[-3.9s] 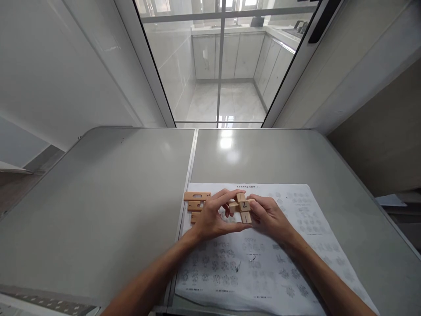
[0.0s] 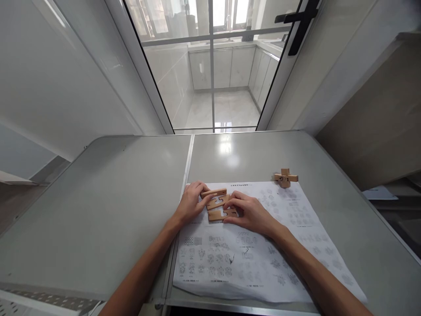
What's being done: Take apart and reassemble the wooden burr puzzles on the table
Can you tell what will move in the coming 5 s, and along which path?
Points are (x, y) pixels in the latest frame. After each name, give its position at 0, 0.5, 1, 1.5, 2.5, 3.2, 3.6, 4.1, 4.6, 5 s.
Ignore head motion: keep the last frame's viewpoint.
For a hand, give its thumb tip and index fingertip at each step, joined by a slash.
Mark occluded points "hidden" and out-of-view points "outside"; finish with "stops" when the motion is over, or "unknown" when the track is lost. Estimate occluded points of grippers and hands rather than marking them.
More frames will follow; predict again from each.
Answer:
flat wooden piece with oval slot: (214, 193) (210, 187) (209, 180) (216, 185) stops
flat notched wooden piece: (222, 213) (222, 217) (228, 196) (228, 193) stops
left hand: (213, 194)/(210, 196) (209, 189)/(208, 190) (207, 184)/(213, 180) (214, 194)/(218, 182) (211, 196)/(215, 181) (210, 192)/(213, 180) (212, 194)/(213, 180) (211, 194)/(215, 181) (211, 194)/(211, 179) (212, 196)/(215, 180)
right hand: (225, 220)/(225, 212) (224, 222)/(227, 215) (228, 201)/(230, 204) (228, 195)/(231, 202) (225, 198)/(224, 200) (226, 199)/(236, 211) (226, 203)/(234, 214) (226, 203)/(237, 214) (225, 200)/(236, 213) (227, 201)/(242, 213)

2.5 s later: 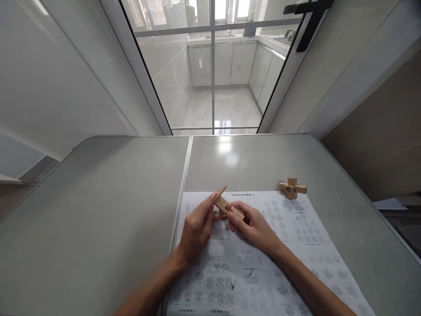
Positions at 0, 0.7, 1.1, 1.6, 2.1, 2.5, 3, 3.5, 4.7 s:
right hand: (227, 213)/(225, 213) (229, 215)/(239, 228) (229, 219)/(237, 231) (229, 220)/(240, 232) (228, 216)/(239, 230) (230, 217)/(246, 231) (230, 217)/(244, 231) (230, 218)/(245, 232) (231, 220)/(248, 232)

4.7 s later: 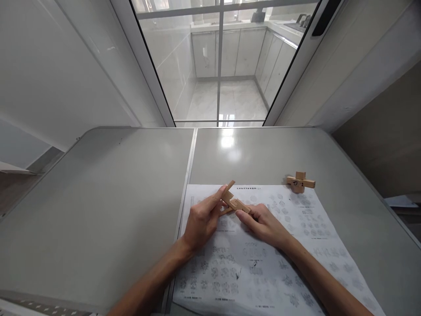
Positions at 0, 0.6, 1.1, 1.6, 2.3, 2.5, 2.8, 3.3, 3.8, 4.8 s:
flat wooden piece with oval slot: (225, 191) (227, 192) (229, 194) (228, 193) (229, 196) (232, 196) (231, 195) (227, 194) (229, 195) (233, 198)
left hand: (220, 205)/(226, 186) (223, 206)/(227, 187) (223, 206)/(232, 188) (223, 207)/(226, 186) (226, 209)/(233, 189) (228, 211)/(234, 190) (226, 210)/(231, 190) (223, 208)/(227, 187) (225, 208)/(231, 188) (225, 211)/(237, 193)

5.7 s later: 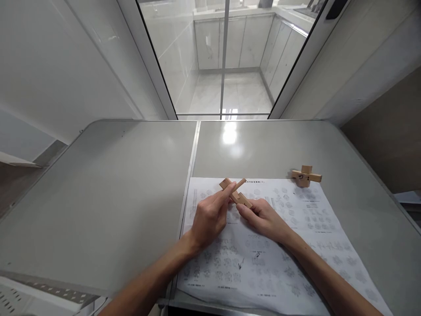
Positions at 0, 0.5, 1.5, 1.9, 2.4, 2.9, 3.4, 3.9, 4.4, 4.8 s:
flat wooden piece with oval slot: (234, 189) (224, 183) (212, 178) (212, 178) (220, 183) (225, 186) (226, 188) (225, 200) (232, 194) (232, 196)
flat notched wooden piece: (236, 194) (227, 189) (213, 187) (211, 186) (219, 192) (228, 201) (229, 206) (222, 211) (234, 206) (232, 206)
flat notched wooden piece: hidden (227, 201) (231, 197) (232, 192) (253, 179) (244, 187) (242, 192) (229, 206) (234, 196) (229, 197)
left hand: (226, 201)/(238, 183) (222, 195)/(226, 176) (211, 185)/(213, 174) (201, 177)/(212, 173) (215, 182)/(221, 180) (227, 190)/(231, 189) (225, 193)/(230, 193) (219, 189)/(227, 184) (236, 224)/(234, 181) (245, 230)/(233, 181)
right hand: (237, 206)/(254, 219) (243, 199)/(249, 216) (238, 201)/(234, 194) (241, 195)/(237, 196) (261, 182)/(253, 185) (253, 189)/(243, 192) (249, 192)/(240, 200) (236, 205)/(233, 214) (246, 196)/(246, 211) (240, 198)/(250, 218)

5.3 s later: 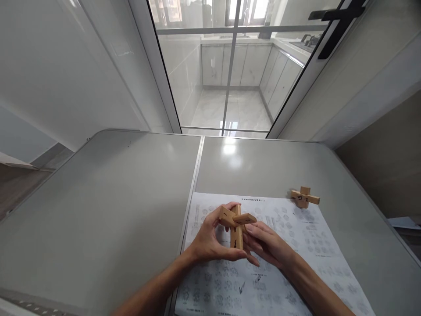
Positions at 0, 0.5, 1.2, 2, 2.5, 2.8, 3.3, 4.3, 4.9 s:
flat wooden piece with oval slot: (239, 220) (238, 222) (317, 225) (332, 225) (337, 231) stops
flat notched wooden piece: (236, 229) (234, 227) (316, 226) (329, 225) (336, 229) stops
flat notched wooden piece: (233, 220) (231, 222) (317, 226) (332, 227) (339, 233) stops
left hand: (246, 261)/(238, 205) (241, 255)/(239, 204) (236, 216)/(235, 209) (235, 217)/(237, 213) (235, 217)/(238, 216) (235, 215)/(238, 219) (236, 213)/(235, 218) (231, 214)/(230, 223) (229, 215)/(230, 225)
right hand: (246, 225)/(252, 245) (245, 229)/(251, 250) (329, 235)/(326, 252) (344, 228)/(333, 241) (274, 246)/(275, 264) (261, 251)/(262, 266) stops

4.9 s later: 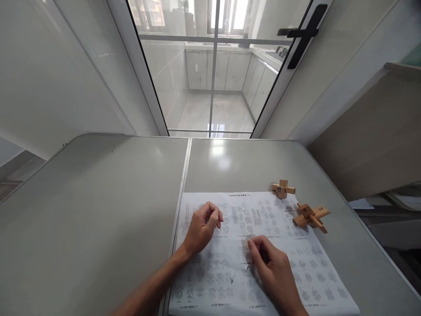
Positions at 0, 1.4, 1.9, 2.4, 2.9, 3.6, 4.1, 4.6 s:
small wooden burr puzzle: (283, 189) (283, 189) (283, 189) (283, 189) (246, 200) (224, 213) (225, 215) (227, 220)
left hand: (218, 212)/(220, 221) (225, 216)/(222, 226) (225, 216)/(222, 226) (226, 217)/(223, 227) (225, 214)/(223, 209) (228, 222)/(230, 204) (227, 224)/(231, 204) (234, 237)/(231, 207)
right hand: (250, 242)/(252, 257) (248, 242)/(251, 255) (269, 207)/(268, 217) (280, 183)/(276, 188) (244, 208)/(250, 226) (230, 221)/(231, 240) (232, 220)/(232, 234) (231, 227)/(235, 240)

